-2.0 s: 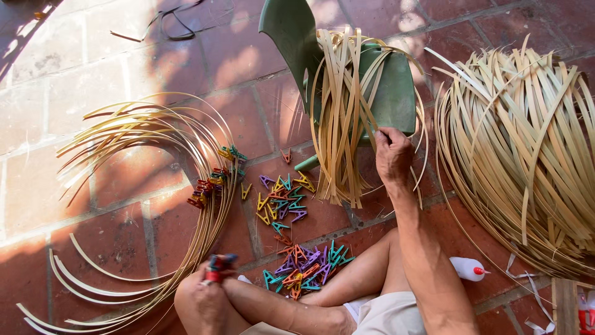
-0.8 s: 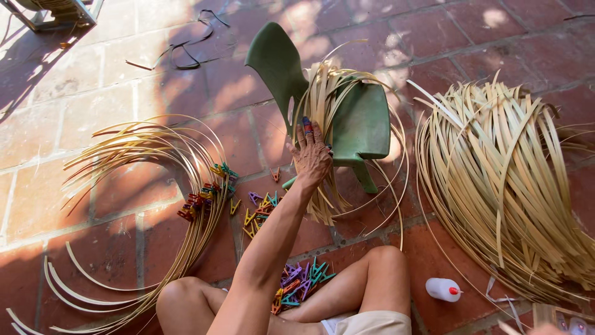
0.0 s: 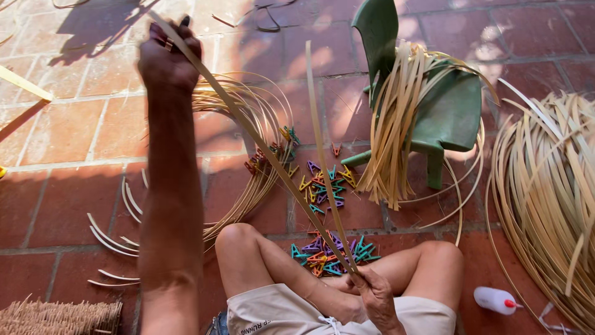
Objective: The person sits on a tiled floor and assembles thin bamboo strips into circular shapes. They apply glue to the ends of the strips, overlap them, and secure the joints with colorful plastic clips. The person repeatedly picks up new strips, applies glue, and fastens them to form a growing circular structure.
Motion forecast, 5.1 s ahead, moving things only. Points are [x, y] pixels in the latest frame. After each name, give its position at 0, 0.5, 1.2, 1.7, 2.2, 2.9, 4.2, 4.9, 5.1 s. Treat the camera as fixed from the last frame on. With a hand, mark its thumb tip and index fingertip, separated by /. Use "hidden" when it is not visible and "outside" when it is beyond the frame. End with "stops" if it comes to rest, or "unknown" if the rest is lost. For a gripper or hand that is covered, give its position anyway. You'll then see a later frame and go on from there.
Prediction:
white glue bottle with red cap: [496, 300] [496, 300] [496, 300] [496, 300] [496, 300] [496, 300] [504, 296] [452, 308] [448, 312]
thin bamboo strip: [256, 138] [240, 256] [313, 324] [322, 261] [326, 252] [335, 275] [339, 268] [333, 277] [333, 274]
thin bamboo strip: [321, 154] [310, 161] [337, 171] [342, 173] [354, 177] [363, 198] [342, 185] [363, 185] [366, 186]
left hand: [161, 26]/[172, 20] [147, 157]/[182, 140] [317, 295]/[318, 267] [321, 296]/[321, 268] [324, 300]/[326, 273] outside/[359, 301] [361, 322]/[355, 285] [380, 329]/[377, 292] [382, 331]/[380, 293]
right hand: [351, 278]/[348, 274] [342, 226]/[337, 228] [335, 201]/[330, 200] [338, 242]/[332, 230] [347, 252]/[340, 239] [365, 328]/[354, 279] [491, 288]/[525, 289] [446, 320]/[440, 272] [445, 330]/[439, 280]

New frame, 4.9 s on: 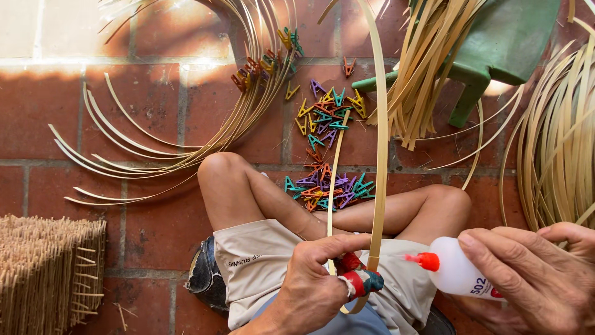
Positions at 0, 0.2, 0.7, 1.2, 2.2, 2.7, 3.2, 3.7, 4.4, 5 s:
white glue bottle with red cap: [460, 268] [456, 272] [466, 282] [486, 255] [484, 237] stops
thin bamboo strip: [330, 223] [330, 220] [331, 221] [334, 220] [340, 219] [331, 223] [325, 220] [324, 227] [327, 305] [324, 226]
thin bamboo strip: [382, 116] [386, 119] [387, 125] [388, 122] [359, 120] [357, 119] [362, 121] [374, 129] [344, 124] [357, 120]
teal plastic clip: hidden hidden hidden hidden [361, 191] [357, 180] [377, 178] [372, 271] [358, 273] [370, 265]
left hand: [376, 283]/[378, 243] [379, 285]/[382, 245] [382, 286]/[386, 244] [375, 282]/[378, 245] [351, 270]/[353, 238] [342, 274]/[348, 243] [347, 273]/[350, 242] [354, 288]/[357, 259] [333, 292]/[338, 260] [345, 282]/[347, 253]
right hand: [450, 279]/[462, 234] [448, 290]/[459, 243] [462, 307]/[463, 258] [473, 265]/[504, 224] [373, 187]/[372, 185] [371, 175]/[368, 172] [390, 190]/[382, 176] [388, 284]/[373, 261] [359, 180]/[373, 188] [353, 177]/[366, 176]

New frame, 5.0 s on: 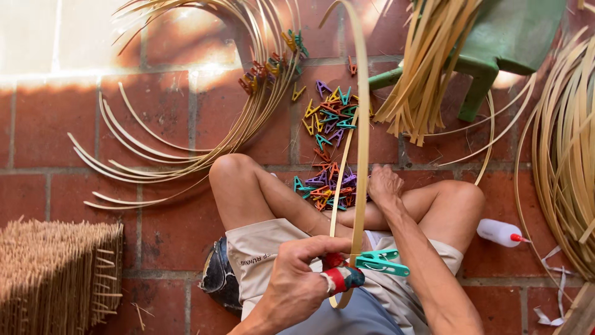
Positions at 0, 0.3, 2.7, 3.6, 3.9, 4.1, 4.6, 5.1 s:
thin bamboo strip: [333, 223] [325, 219] outside hidden hidden hidden hidden hidden
thin bamboo strip: hidden hidden hidden hidden hidden hidden outside [340, 101]
thin bamboo strip: hidden hidden hidden hidden hidden hidden outside [341, 89]
teal plastic clip: [381, 262] [382, 262] hidden [235, 93] stops
left hand: [356, 280]/[357, 250] [362, 275]/[364, 250] outside [226, 121]/[226, 110] [269, 147]/[271, 135] [283, 168]/[287, 152] [299, 147]/[306, 137] outside
right hand: [362, 176]/[376, 175] [372, 166]/[375, 170] [411, 207]/[414, 201] [448, 91]/[448, 93] [439, 55]/[440, 62] [457, 51]/[460, 53] [507, 66]/[506, 60] [361, 244]/[353, 239]

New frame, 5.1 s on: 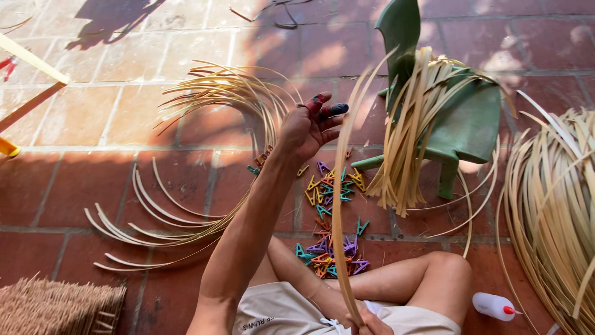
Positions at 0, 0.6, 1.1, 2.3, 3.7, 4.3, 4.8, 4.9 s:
white glue bottle with red cap: [495, 306] [495, 306] [495, 306] [495, 306] [495, 306] [492, 304] [507, 326] [495, 320]
thin bamboo strip: [337, 181] [270, 235] [273, 246] [253, 224] [369, 260] outside [360, 266] [358, 263]
thin bamboo strip: [338, 172] [339, 170] [366, 158] [385, 123] [385, 191] [365, 200] [393, 199] [395, 196]
left hand: [318, 100]/[330, 97] [222, 71]/[235, 68] [262, 314]/[280, 301] [317, 268]/[322, 236] [377, 333]/[382, 287] outside/[372, 303] outside/[387, 296] outside/[390, 293]
right hand: [361, 317]/[353, 311] [356, 319]/[354, 311] [374, 177]/[362, 175] [344, 234]/[344, 175] outside/[486, 334] [478, 291]/[516, 297] outside/[508, 305] outside/[502, 297]

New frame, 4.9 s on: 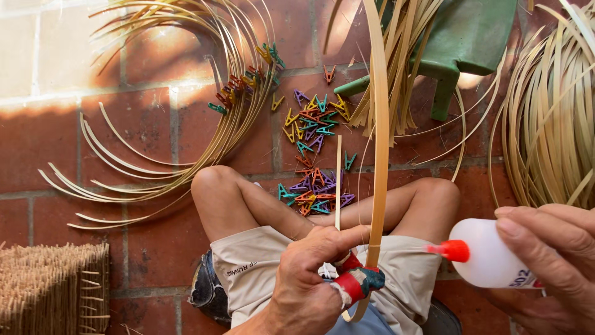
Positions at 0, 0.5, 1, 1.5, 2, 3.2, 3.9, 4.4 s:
white glue bottle with red cap: [493, 253] [460, 244] [475, 250] [504, 208] [477, 228] stops
thin bamboo strip: [337, 200] [331, 210] [332, 210] [337, 200] [354, 237] [336, 207] stops
thin bamboo strip: [381, 116] [393, 117] [390, 116] [362, 116] [307, 113] [378, 107] [386, 119] [383, 124]
green plastic clip: [350, 162] [350, 162] [350, 162] [350, 162] [350, 162] [390, 255] [391, 259] [391, 264]
left hand: [374, 279]/[373, 229] [380, 282]/[381, 227] [380, 280]/[382, 228] [356, 268]/[355, 218] [320, 269]/[314, 223] [357, 278]/[364, 236] [355, 288]/[365, 243] [346, 286]/[353, 247]
right hand: [474, 272]/[499, 222] [472, 278]/[476, 233] [471, 270]/[477, 238] [489, 214]/[523, 206] [437, 237]/[449, 233] [420, 277]/[401, 244] [417, 285]/[406, 255] [431, 273]/[407, 226]

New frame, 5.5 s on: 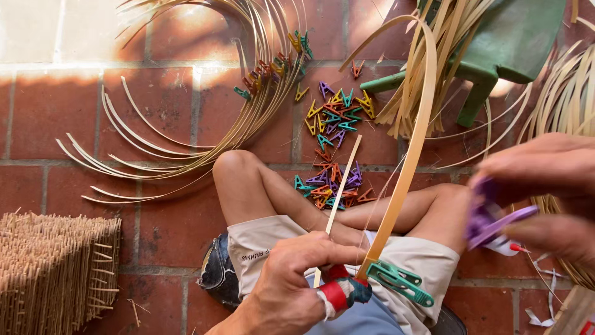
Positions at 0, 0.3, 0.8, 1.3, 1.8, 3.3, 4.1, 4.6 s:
thin bamboo strip: [332, 214] [344, 158] [300, 297] [334, 206] [339, 216] [311, 236] [121, 194] [53, 178]
thin bamboo strip: [421, 121] [449, 90] [354, 117] [329, 88] [302, 88] [266, 76] [213, 9] outside
green plastic clip: [400, 282] [404, 294] [342, 263] [348, 236] [343, 206] [300, 188] hidden hidden
purple plastic clip: [493, 219] [330, 243] [283, 238] [290, 220] [287, 201] [259, 183] [232, 115] [224, 95]
left hand: [356, 288]/[367, 257] [356, 294]/[362, 271] [309, 271]/[311, 254] [316, 262]/[311, 231] [316, 238]/[297, 211] [280, 221]/[284, 203] unknown
right hand: [490, 218]/[473, 167] [324, 265]/[319, 249] [410, 133]/[409, 120] [364, 191]/[365, 185] [376, 177]/[376, 174] [439, 181]/[418, 158] [387, 212]/[386, 206] [389, 230]/[393, 223]

